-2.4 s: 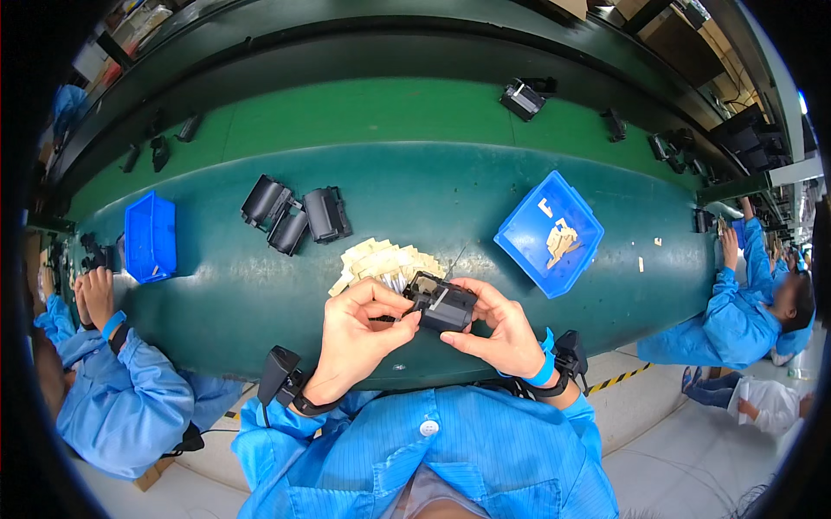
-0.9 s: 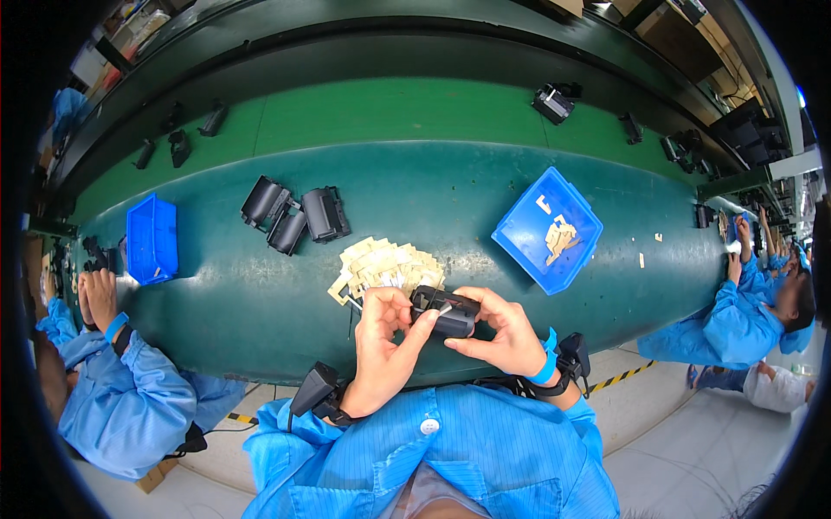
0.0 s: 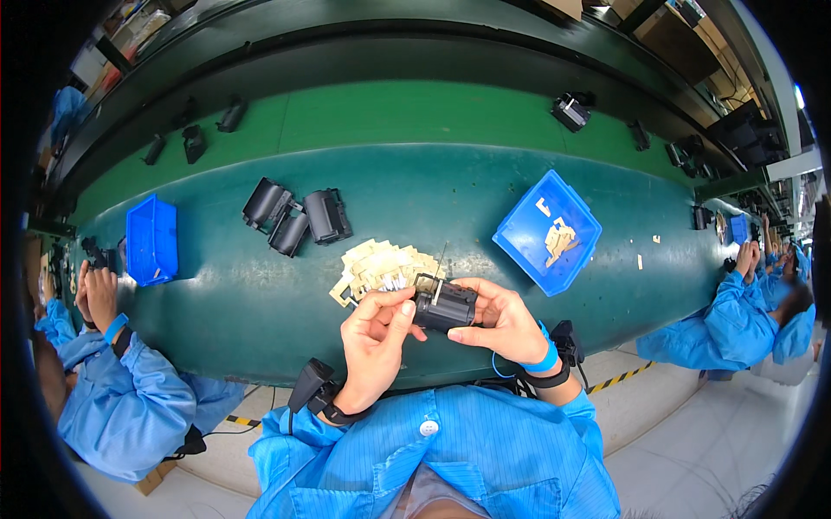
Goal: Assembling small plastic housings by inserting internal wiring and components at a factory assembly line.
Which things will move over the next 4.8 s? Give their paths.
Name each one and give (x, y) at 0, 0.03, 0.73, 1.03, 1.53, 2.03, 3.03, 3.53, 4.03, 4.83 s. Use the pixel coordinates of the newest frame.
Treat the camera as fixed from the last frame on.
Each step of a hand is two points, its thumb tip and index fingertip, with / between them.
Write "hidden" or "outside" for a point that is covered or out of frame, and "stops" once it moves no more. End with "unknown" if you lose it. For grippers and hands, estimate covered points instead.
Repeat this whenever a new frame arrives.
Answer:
black plastic housing: (444, 304) (443, 304) (426, 298) (418, 289) (384, 137) (485, 107) stops
black plastic housing: (231, 115) (231, 115) (231, 115) (231, 115) (231, 115) (231, 115) (231, 115) (231, 115) (231, 115) (339, 78)
flexible antenna strip with wire: hidden hidden hidden hidden hidden (412, 298) (427, 288) (417, 296) (424, 318) (436, 300)
beige adhesive backing paper: hidden hidden hidden hidden hidden (415, 293) (430, 281) (543, 234) hidden hidden
left hand: (415, 307)/(412, 290) (415, 306)/(412, 289) (407, 309)/(403, 281) (407, 306)/(402, 282) (369, 139)/(363, 126) (409, 265)/(411, 255) (421, 298)/(423, 287) (403, 317)/(411, 302) (410, 341)/(419, 331) (347, 98)/(343, 90)
right hand: (452, 338)/(445, 287) (453, 337)/(445, 286) (443, 325)/(434, 274) (437, 310)/(429, 265) (441, 268)/(447, 236) (436, 299)/(439, 288) (437, 300)/(441, 285) (557, 243)/(565, 240) (439, 322)/(440, 318) (446, 305)/(440, 297)

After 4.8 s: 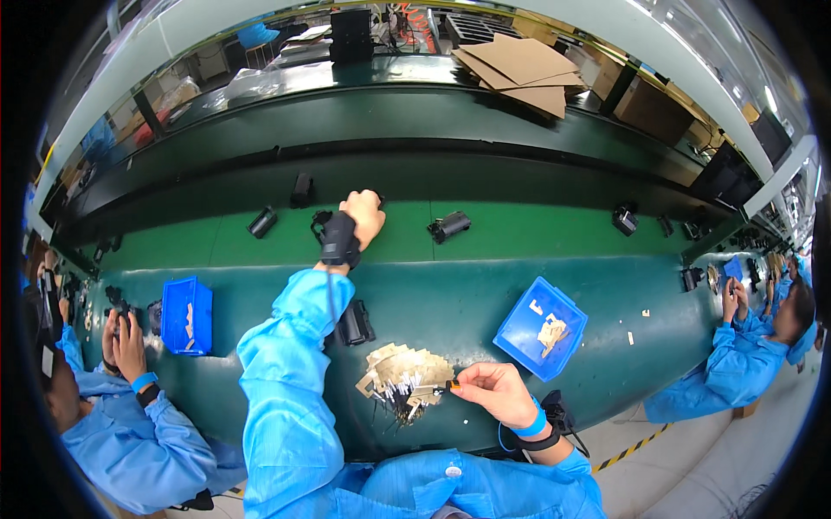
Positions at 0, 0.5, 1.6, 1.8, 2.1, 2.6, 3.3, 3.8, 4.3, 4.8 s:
black plastic housing: (374, 200) (435, 352) (429, 361) (430, 360) (431, 362) (433, 367) (437, 363) stops
left hand: (376, 213)/(373, 204) (432, 388)/(407, 344) (425, 385)/(427, 359) (428, 394)/(430, 360) (430, 399)/(430, 359) (440, 406)/(435, 361) (436, 400)/(418, 347) (444, 401)/(418, 347) (443, 398)/(417, 348) (444, 402)/(425, 354)

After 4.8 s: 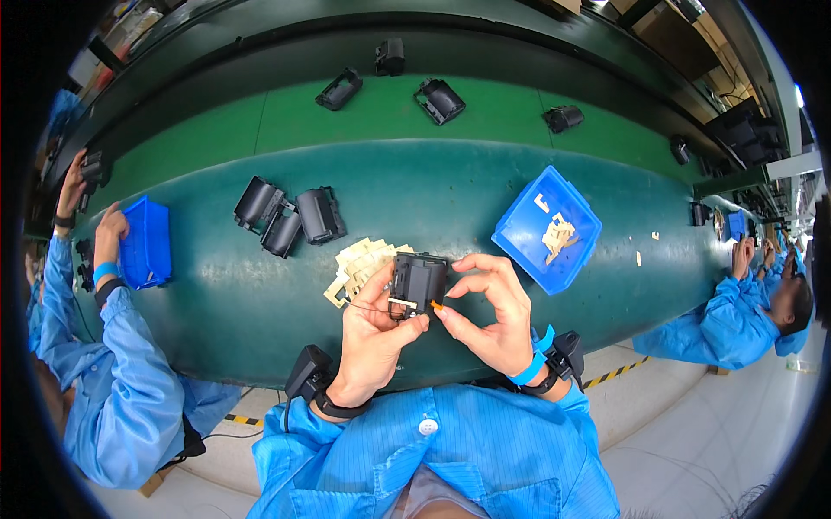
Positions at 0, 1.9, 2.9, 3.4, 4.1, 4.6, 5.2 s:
black plastic housing: (418, 283) (427, 292) (433, 306) (437, 249) (421, 296) (422, 286) (423, 290)
flexible antenna strip with wire: (421, 306) (429, 313) (427, 325) (452, 244) (425, 296) (430, 302) (434, 308)
left hand: (427, 322)/(403, 259) (434, 329)/(417, 266) (430, 344)/(424, 279) (423, 306)/(398, 249) (417, 301)/(422, 277) (422, 314)/(424, 290) (426, 314)/(427, 291)
right hand: (447, 306)/(458, 292) (449, 299)/(455, 295) (436, 319)/(434, 270) (463, 268)/(445, 254) (455, 310)/(445, 290) (443, 311)/(447, 296) (452, 311)/(460, 298)

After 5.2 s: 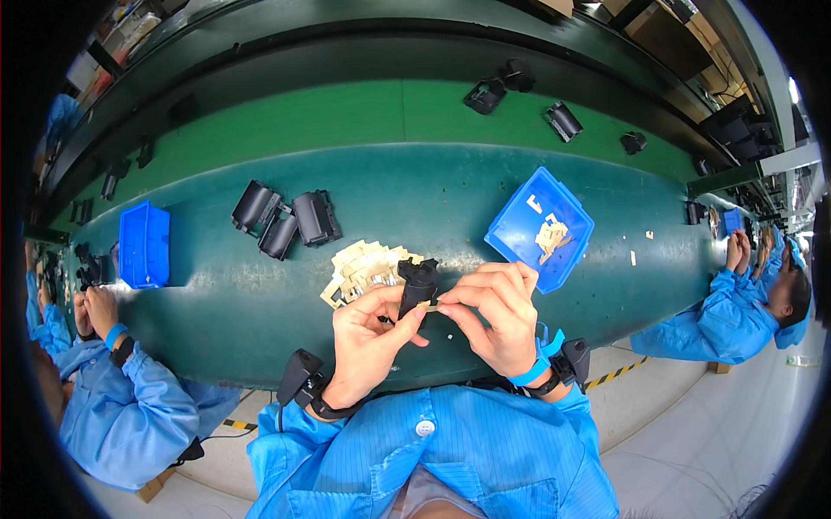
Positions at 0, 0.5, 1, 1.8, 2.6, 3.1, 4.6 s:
black plastic housing: (417, 289) (419, 291) (426, 311) (417, 282) (420, 291) (416, 301) (428, 309)
flexible antenna strip with wire: (427, 306) (428, 305) (430, 320) (425, 299) (417, 289) (409, 300) (420, 307)
left hand: (420, 313)/(420, 291) (423, 312)/(426, 288) (419, 308)/(426, 308) (407, 313)/(397, 298) (392, 315)/(388, 292) (390, 317)/(376, 312) (401, 317)/(385, 301)
right hand: (446, 309)/(452, 296) (445, 308)/(447, 299) (453, 332)/(449, 324) (428, 327)/(434, 260) (429, 325)/(437, 272) (429, 334)/(432, 275) (439, 340)/(445, 284)

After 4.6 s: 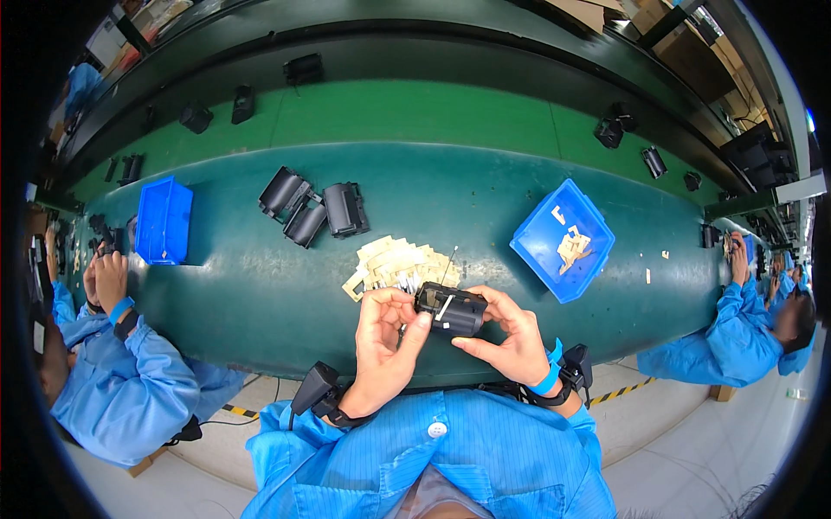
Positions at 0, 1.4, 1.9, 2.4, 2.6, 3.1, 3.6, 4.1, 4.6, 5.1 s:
black plastic housing: (451, 310) (406, 311) (414, 308) (423, 300) (424, 294) (427, 290) (472, 163) (508, 114) (508, 114) (525, 124)
flexible antenna strip with wire: (443, 308) (400, 311) (408, 308) (423, 293) (421, 286) (422, 277) hidden hidden hidden hidden
left hand: (424, 315)/(409, 298) (389, 322)/(368, 287) (395, 315)/(374, 290) (386, 309)/(377, 293) (397, 313)/(393, 301) (400, 307)/(396, 291) (364, 256)/(368, 240) (381, 294)/(373, 264) (347, 290)/(346, 288) (365, 293)/(362, 273)
right hand: (458, 342)/(469, 287) (430, 342)/(425, 285) (436, 341)/(437, 288) (444, 336)/(444, 274) (441, 328)/(441, 271) (441, 318)/(439, 270) (476, 181)/(469, 183) (411, 268)/(411, 250) (418, 283)/(416, 263) (538, 125)/(530, 111)

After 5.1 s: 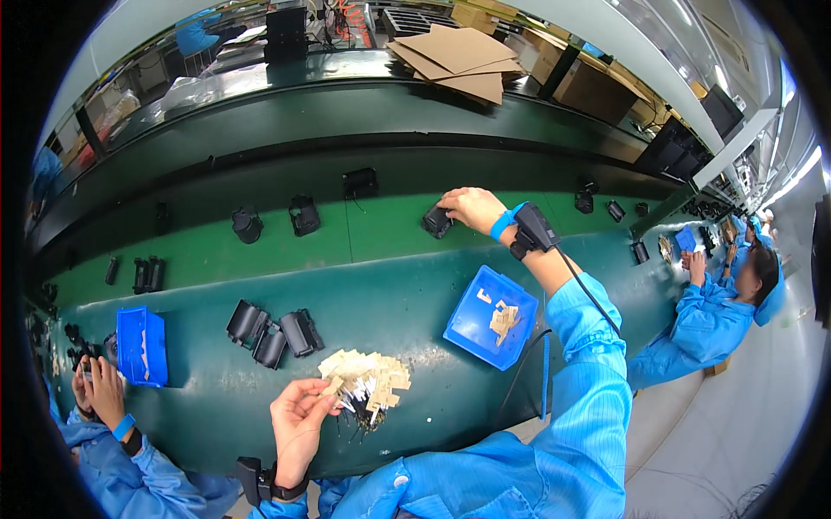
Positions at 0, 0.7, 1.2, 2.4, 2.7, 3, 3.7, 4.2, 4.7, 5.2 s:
black plastic housing: (439, 219) (452, 215) (461, 215) (478, 237) stops
flexible antenna strip with wire: (332, 387) (327, 375) (330, 377) (393, 405) (398, 411) (410, 413) (418, 412) (416, 409) (411, 400) (413, 387)
left hand: (333, 398)/(326, 383) (330, 385)/(325, 375) (333, 387)/(329, 376) (386, 418)/(387, 407) (394, 418)/(397, 409) (403, 419)/(406, 410) (412, 419)/(412, 408) (409, 417)/(410, 406) (399, 428)/(401, 414) (409, 420)/(401, 411)
right hand: (451, 216)/(441, 205) (466, 214)/(461, 208) (478, 195)/(478, 195) (408, 412)/(405, 403) (407, 412)/(404, 403) (415, 409)/(413, 402) (423, 410)/(419, 401) (423, 411)/(420, 403) (418, 416)/(420, 411) (422, 398)/(414, 396)

